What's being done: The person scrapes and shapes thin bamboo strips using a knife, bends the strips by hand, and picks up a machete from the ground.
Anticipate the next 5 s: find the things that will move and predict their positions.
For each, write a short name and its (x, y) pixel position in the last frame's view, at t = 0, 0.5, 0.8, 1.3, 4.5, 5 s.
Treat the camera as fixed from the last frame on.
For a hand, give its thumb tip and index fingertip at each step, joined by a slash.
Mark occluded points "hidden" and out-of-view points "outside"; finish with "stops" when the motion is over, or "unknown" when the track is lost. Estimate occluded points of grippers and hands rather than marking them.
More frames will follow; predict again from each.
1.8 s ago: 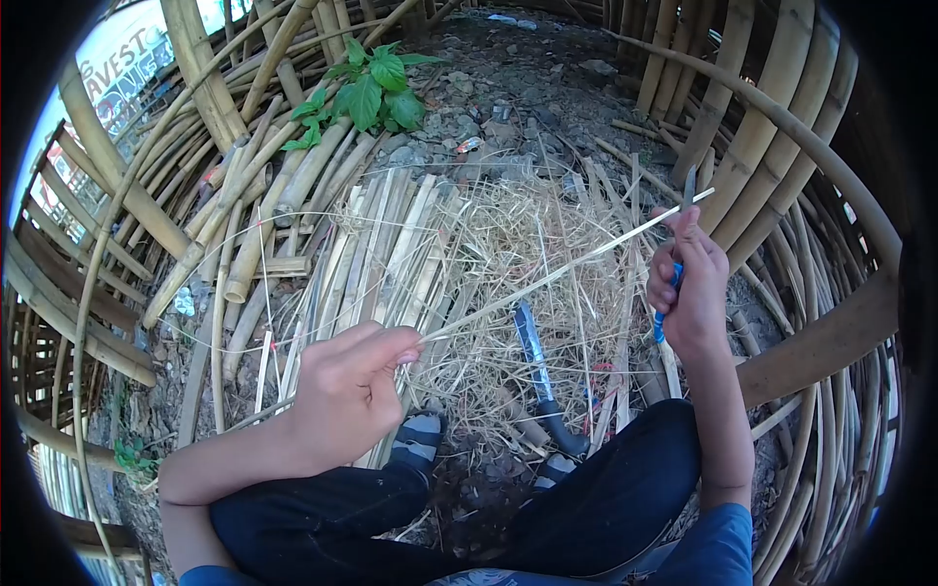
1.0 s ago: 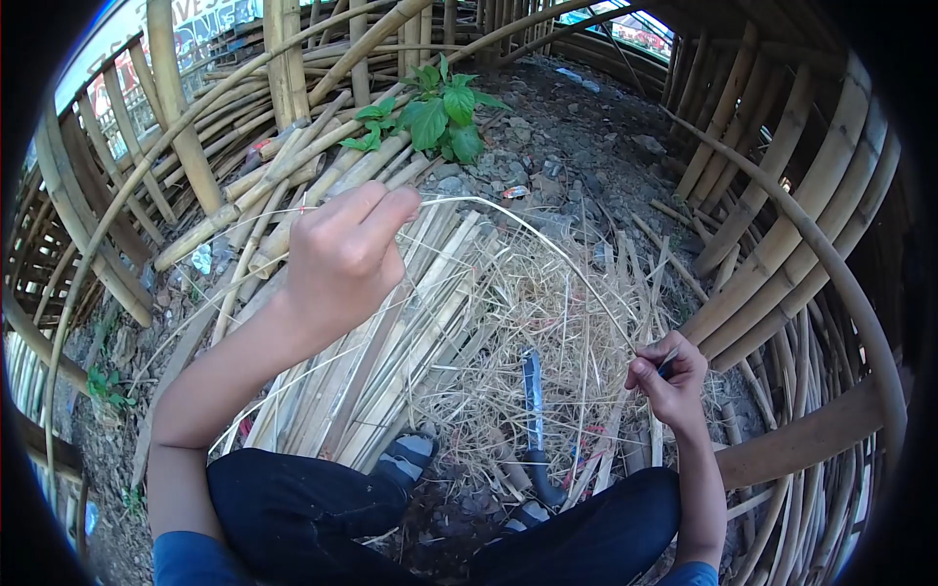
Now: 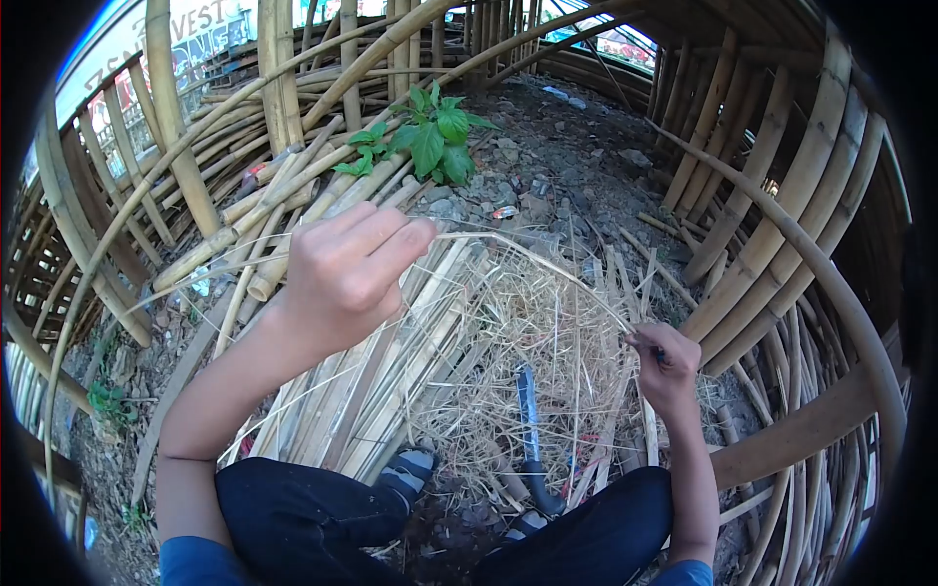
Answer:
thin bamboo strip: (476, 234) (501, 367) (511, 340) (562, 193) hidden hidden
small blue-handled knife: (658, 353) (659, 340) (655, 341) (688, 357) hidden hidden
left hand: (374, 252)/(420, 233) (439, 341)/(486, 353) (453, 312)/(504, 319) (463, 207)/(475, 172) unknown
right hand: (641, 341)/(638, 332) (633, 342)/(632, 345) (632, 342)/(630, 347) (680, 341)/(673, 354) unknown

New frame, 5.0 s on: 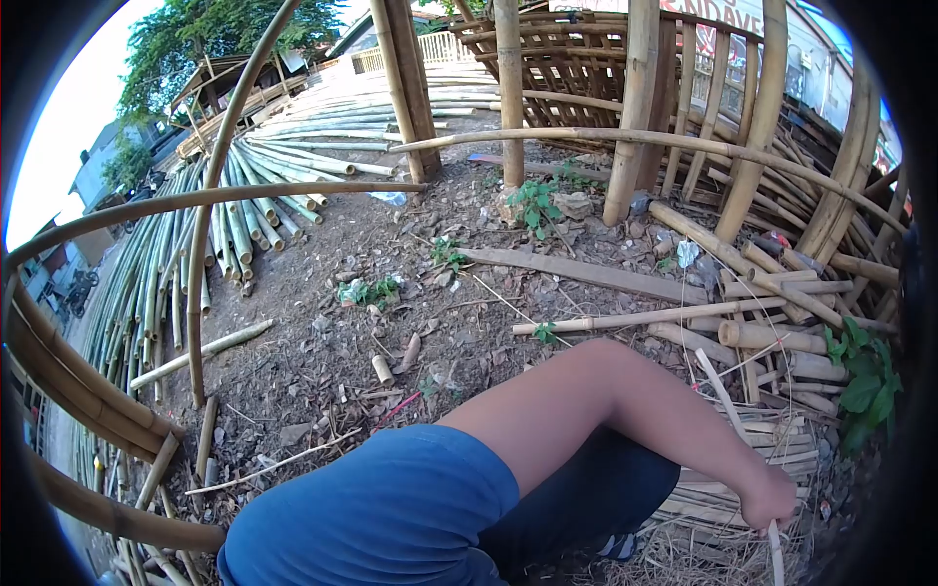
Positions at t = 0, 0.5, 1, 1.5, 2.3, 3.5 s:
wide flat bamboo slat: hidden (752, 516) outside hidden hidden hidden

